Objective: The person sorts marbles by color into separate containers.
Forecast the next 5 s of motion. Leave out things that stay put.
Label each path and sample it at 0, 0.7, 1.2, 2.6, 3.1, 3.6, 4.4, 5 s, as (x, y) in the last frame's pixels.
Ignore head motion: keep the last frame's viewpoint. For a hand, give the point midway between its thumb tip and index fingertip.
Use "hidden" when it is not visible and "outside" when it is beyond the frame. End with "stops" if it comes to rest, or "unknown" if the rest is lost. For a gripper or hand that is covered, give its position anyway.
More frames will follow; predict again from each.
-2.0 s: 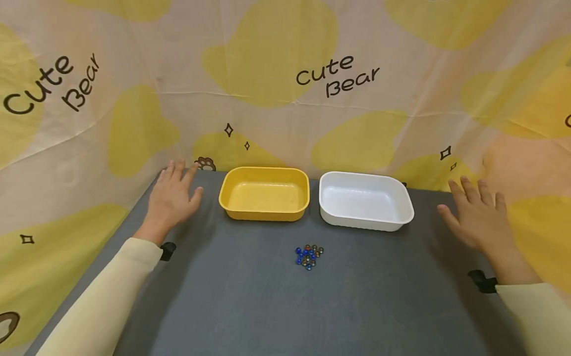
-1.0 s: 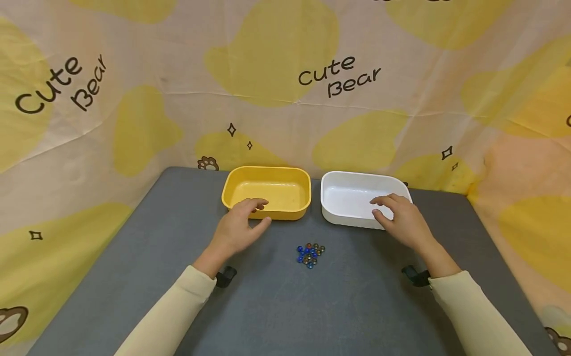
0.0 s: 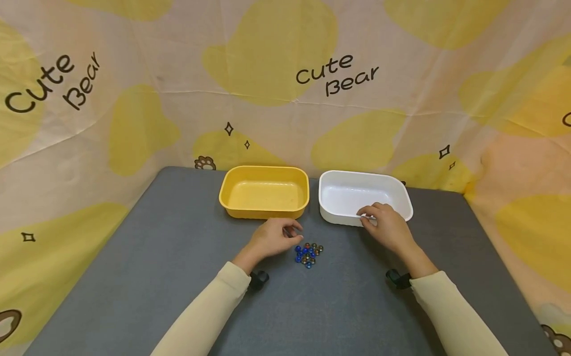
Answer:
blue glass marble: (298, 248) (299, 248) (299, 248) (283, 188) (278, 185) (276, 186) (273, 191) (275, 194)
left hand: (298, 236) (297, 249) (295, 250) (278, 188) (273, 186) (271, 187) (269, 191) (269, 194)

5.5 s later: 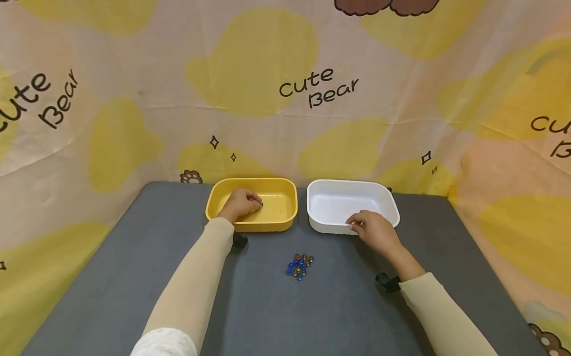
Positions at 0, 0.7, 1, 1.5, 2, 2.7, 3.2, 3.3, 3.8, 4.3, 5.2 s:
blue glass marble: (261, 205) (265, 198) (276, 199) stops
blue glass marble: (289, 272) (289, 272) (289, 272) (289, 272) (289, 272) (289, 272) (289, 272) (289, 272) (289, 270) (289, 270) (283, 256)
left hand: (257, 205) (260, 197) (261, 199) (262, 206) (271, 224) (280, 252) (286, 268) (286, 272) (286, 274) (286, 273) (280, 258)

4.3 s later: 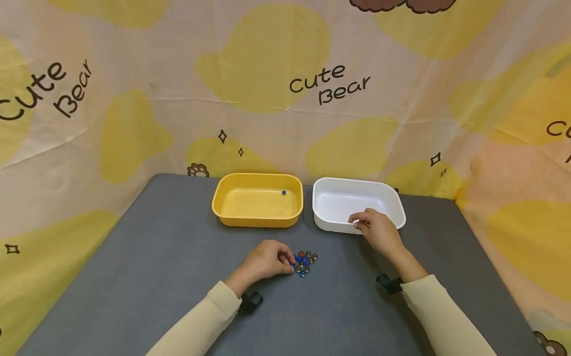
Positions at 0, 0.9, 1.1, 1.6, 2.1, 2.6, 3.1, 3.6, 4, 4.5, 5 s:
blue glass marble: (294, 266) (287, 252) (286, 247) (288, 237) (283, 220) (277, 204) (271, 196) (267, 194) (267, 197) (264, 199) (262, 200)
left hand: (290, 269) (285, 254) (284, 249) (284, 238) (279, 222) (273, 206) (268, 196) (263, 194) (261, 198) (259, 201) (257, 202)

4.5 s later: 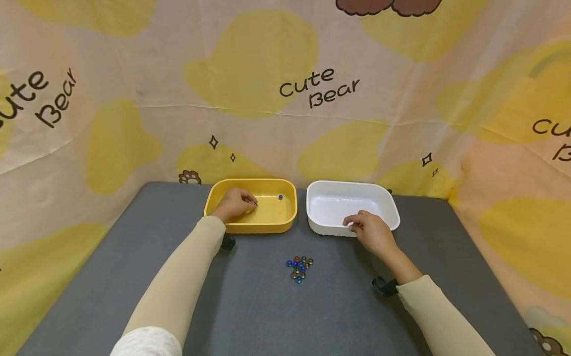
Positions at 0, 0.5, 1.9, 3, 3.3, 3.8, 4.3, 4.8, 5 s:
blue glass marble: (256, 205) (254, 206) (269, 200) stops
left hand: (253, 206) (251, 207) (253, 198) (267, 221) (275, 234) (283, 253) (285, 260) stops

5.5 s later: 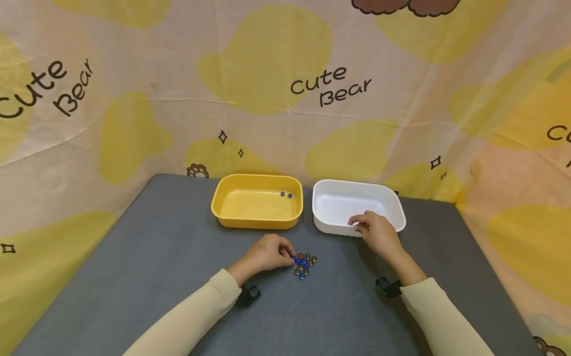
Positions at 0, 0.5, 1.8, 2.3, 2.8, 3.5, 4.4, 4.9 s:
blue glass marble: (294, 257) (293, 257) (287, 225) (279, 211) (268, 197) (259, 195) (254, 202) (253, 203)
left hand: (290, 261) (290, 261) (285, 229) (279, 214) (268, 201) (259, 198) (253, 204) (253, 205)

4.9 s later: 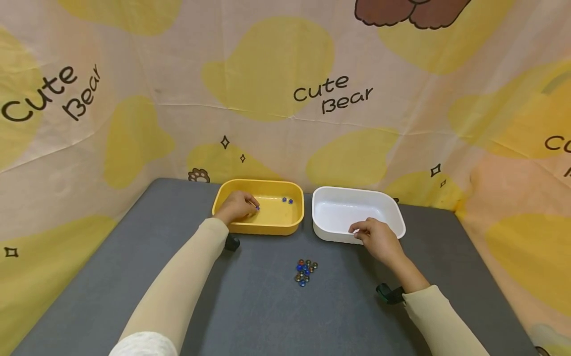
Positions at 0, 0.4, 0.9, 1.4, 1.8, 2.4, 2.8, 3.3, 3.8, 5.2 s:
blue glass marble: (258, 208) (259, 209) (264, 208) (290, 205) stops
left hand: (254, 209) (255, 210) (256, 209) (258, 204) (258, 204) (271, 216) (281, 231) (291, 253) (294, 265) (296, 268)

